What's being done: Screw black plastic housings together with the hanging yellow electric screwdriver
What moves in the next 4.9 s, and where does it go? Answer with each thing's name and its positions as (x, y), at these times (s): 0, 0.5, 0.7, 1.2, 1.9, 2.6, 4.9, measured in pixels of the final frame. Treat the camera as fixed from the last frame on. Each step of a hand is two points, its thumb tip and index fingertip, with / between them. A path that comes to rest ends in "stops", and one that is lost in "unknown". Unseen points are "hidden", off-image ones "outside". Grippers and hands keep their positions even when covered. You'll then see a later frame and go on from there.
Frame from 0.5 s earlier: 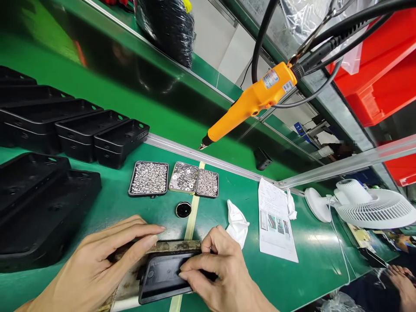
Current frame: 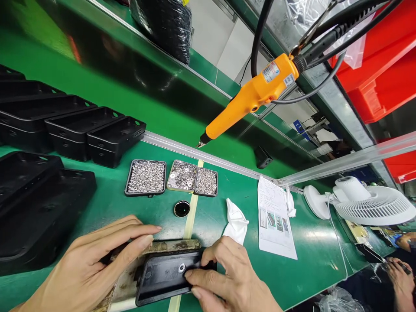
yellow electric screwdriver: (250, 99) (250, 99) (250, 99) (252, 102) (313, 168) (279, 176) (219, 182)
black plastic housing: (174, 276) (174, 276) (174, 276) (174, 276) (174, 276) (174, 276) (177, 267)
small silver screw: hidden hidden hidden (162, 181) (179, 220) (171, 217) hidden
left hand: (143, 240)/(156, 229) (150, 182)/(154, 186) (161, 180)/(156, 177) (160, 180)/(161, 182) (183, 217)/(179, 213) (176, 216)/(178, 204) (159, 264)/(164, 250)
right hand: (193, 288)/(186, 275) (217, 234)/(207, 230) (230, 185)/(226, 174) (223, 100)/(227, 97) (255, 153)/(245, 167) (221, 155)/(225, 168) (187, 172)/(191, 177)

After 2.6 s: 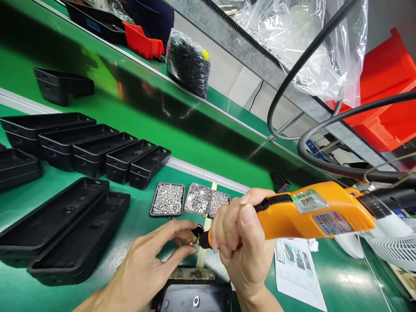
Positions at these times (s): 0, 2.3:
yellow electric screwdriver: (289, 217) (235, 210)
left hand: (194, 241)/(195, 229) (178, 293)/(182, 278)
right hand: (241, 194)/(244, 204) (207, 200)/(209, 204)

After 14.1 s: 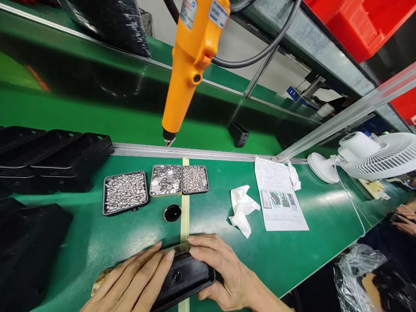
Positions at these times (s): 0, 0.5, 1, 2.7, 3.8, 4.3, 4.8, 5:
black plastic housing: (177, 279) (180, 282) (212, 238) (207, 244) (172, 284) (173, 280) (163, 287) (163, 287)
right hand: outside/(192, 250) outside/(191, 250) (234, 257)/(227, 218) (228, 262)/(223, 222) outside/(190, 257) (191, 306)/(189, 253) (203, 250)/(194, 228) (184, 194)/(179, 193)

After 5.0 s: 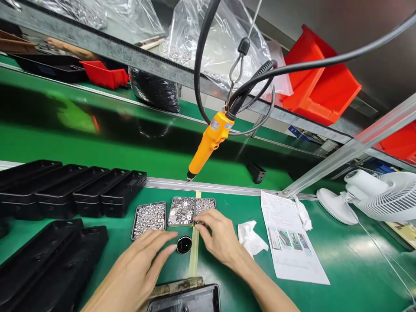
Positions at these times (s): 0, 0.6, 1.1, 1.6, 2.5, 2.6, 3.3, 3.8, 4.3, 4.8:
yellow electric screwdriver: (210, 143) (210, 143) (210, 143) (210, 143) (210, 143) (210, 143) (210, 143) (219, 170) (215, 198) (217, 197)
black plastic housing: (185, 303) (185, 303) (185, 303) (185, 303) (184, 307) (184, 307) (198, 288) stops
metal washer: hidden (190, 205) outside outside (186, 305) stops
small silver screw: hidden hidden hidden hidden hidden hidden (155, 219) (169, 242) (171, 254) (164, 252)
left hand: (173, 246)/(178, 236) (157, 262)/(167, 250) (154, 270)/(162, 260) (155, 273)/(163, 265) (156, 237)/(161, 229) (156, 223)/(157, 221) (152, 220)/(152, 224) (168, 239)/(166, 244) (171, 248)/(173, 261) (168, 250)/(175, 259)
right hand: (196, 224)/(192, 223) (188, 203)/(189, 209) outside outside outside/(202, 260) outside/(203, 258) (194, 164)/(217, 146) (195, 168)/(196, 158) (171, 196)/(177, 209) (168, 199)/(175, 215)

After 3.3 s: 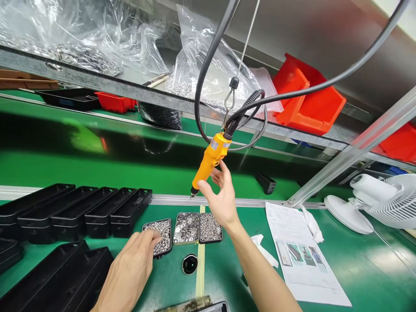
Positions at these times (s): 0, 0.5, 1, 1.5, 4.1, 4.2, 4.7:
yellow electric screwdriver: (211, 160) (221, 186) (218, 213) (220, 213) (209, 229) (211, 227) (240, 250)
black plastic housing: (211, 309) (211, 309) (211, 309) (211, 309) outside outside outside
small silver screw: (161, 237) (175, 261) (178, 274) (172, 271) hidden hidden hidden
left hand: (158, 239)/(158, 243) (175, 258)/(173, 264) (178, 268)/(180, 282) (175, 270)/(182, 280) outside outside outside/(181, 309)
right hand: (198, 180)/(218, 162) (199, 186)/(200, 176) (179, 214)/(184, 227) (177, 217)/(182, 232) (181, 225)/(187, 230) (182, 224)/(187, 229) (211, 242)/(208, 253)

